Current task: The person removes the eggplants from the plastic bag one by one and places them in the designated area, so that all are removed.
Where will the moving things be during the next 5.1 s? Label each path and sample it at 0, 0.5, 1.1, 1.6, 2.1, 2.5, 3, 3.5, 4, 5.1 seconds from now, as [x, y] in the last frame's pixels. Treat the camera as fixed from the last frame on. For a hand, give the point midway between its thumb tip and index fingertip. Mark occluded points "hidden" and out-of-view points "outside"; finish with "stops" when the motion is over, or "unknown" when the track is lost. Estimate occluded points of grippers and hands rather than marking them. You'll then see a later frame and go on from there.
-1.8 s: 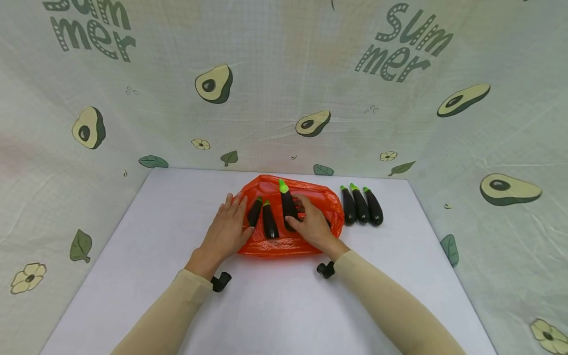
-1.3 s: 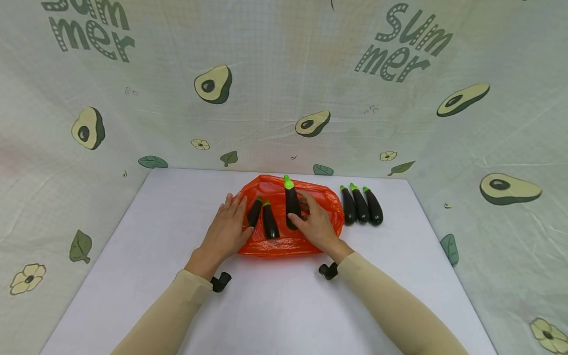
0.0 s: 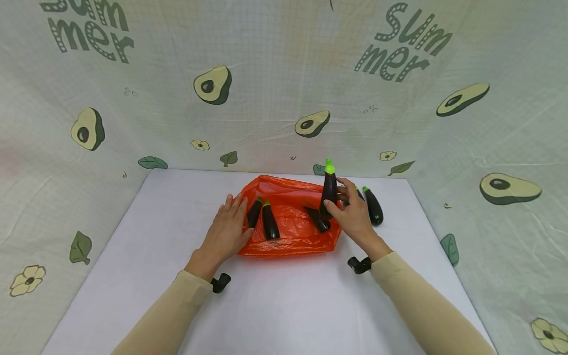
dark purple eggplant with green stem: [329, 192] [352, 189] [385, 189] [396, 195] [391, 202] [388, 204] [386, 207] stops
right hand: [334, 191] [358, 187] [393, 186] [405, 191] [398, 196] [396, 199] [393, 202] [394, 203] [393, 203] [396, 197]

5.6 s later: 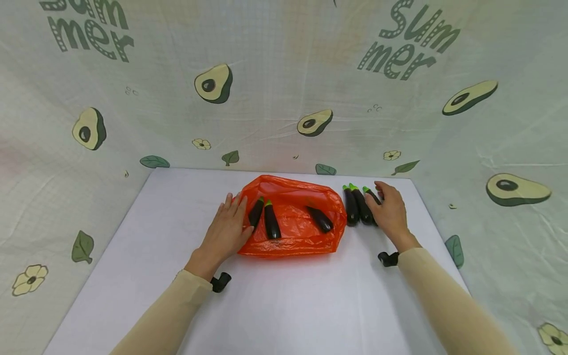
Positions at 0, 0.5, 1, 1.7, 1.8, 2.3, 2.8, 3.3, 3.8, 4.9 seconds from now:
dark purple eggplant with green stem: [272, 222] [272, 222] [272, 222] [272, 222] [272, 222] [270, 219] [274, 218] [273, 216] [278, 213] [309, 206]
right hand: [376, 189] [335, 187] [290, 197] [272, 210] [271, 212] [268, 218] [275, 218] [274, 217] [279, 214] [312, 204]

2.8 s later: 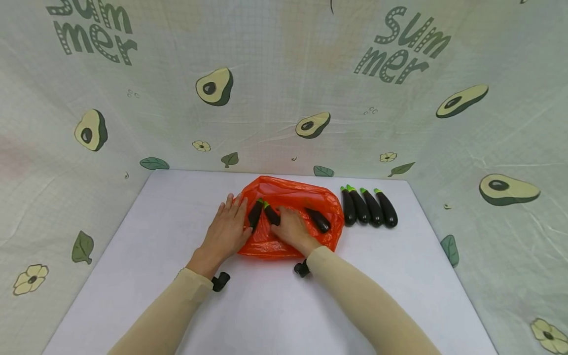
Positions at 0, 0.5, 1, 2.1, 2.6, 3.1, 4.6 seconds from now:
dark purple eggplant with green stem: [273, 218] [272, 216] [277, 213] [308, 206] [353, 208] [366, 235] [364, 248]
right hand: [274, 219] [273, 218] [278, 215] [310, 204] [359, 206] [373, 231] [367, 242]

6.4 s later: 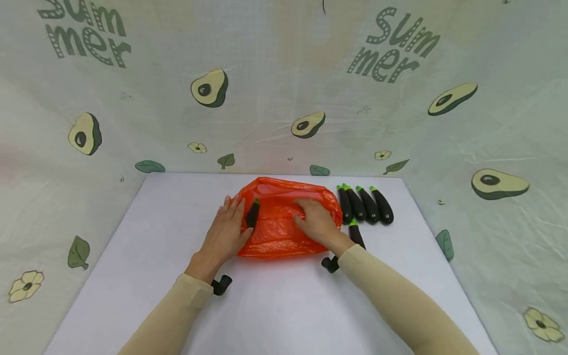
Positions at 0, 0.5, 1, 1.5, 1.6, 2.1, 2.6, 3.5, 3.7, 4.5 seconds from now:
dark purple eggplant with green stem: [313, 214] [311, 210] [305, 215] [297, 212] [298, 209] [302, 209] [304, 207] [325, 205] [334, 206] [375, 217]
right hand: [297, 210] [309, 211] [307, 218] [300, 212] [300, 211] [303, 210] [307, 207] [331, 203] [339, 203] [382, 214]

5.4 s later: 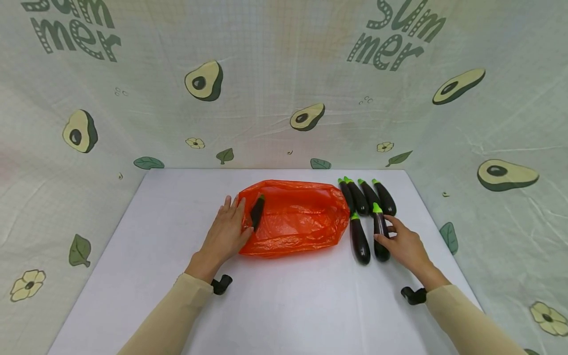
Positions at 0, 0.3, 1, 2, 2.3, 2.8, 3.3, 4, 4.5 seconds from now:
dark purple eggplant with green stem: [380, 234] [379, 238] [378, 241] [378, 239] [376, 241] stops
right hand: [385, 228] [383, 232] [382, 235] [383, 231] [382, 232] [382, 229] [355, 208] [270, 206] [252, 202]

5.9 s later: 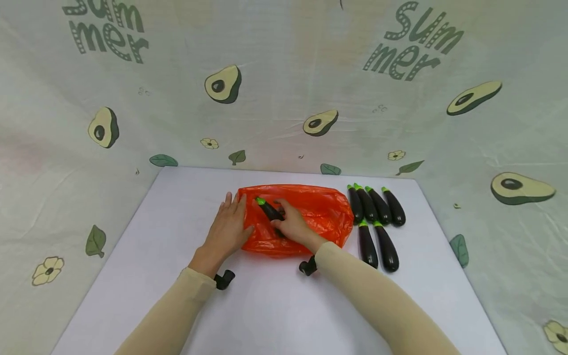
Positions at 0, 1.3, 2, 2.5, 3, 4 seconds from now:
dark purple eggplant with green stem: [272, 215] [302, 198] [336, 199] [375, 209] [407, 224] [407, 244]
right hand: [272, 212] [305, 193] [340, 194] [381, 202] [413, 216] [412, 236]

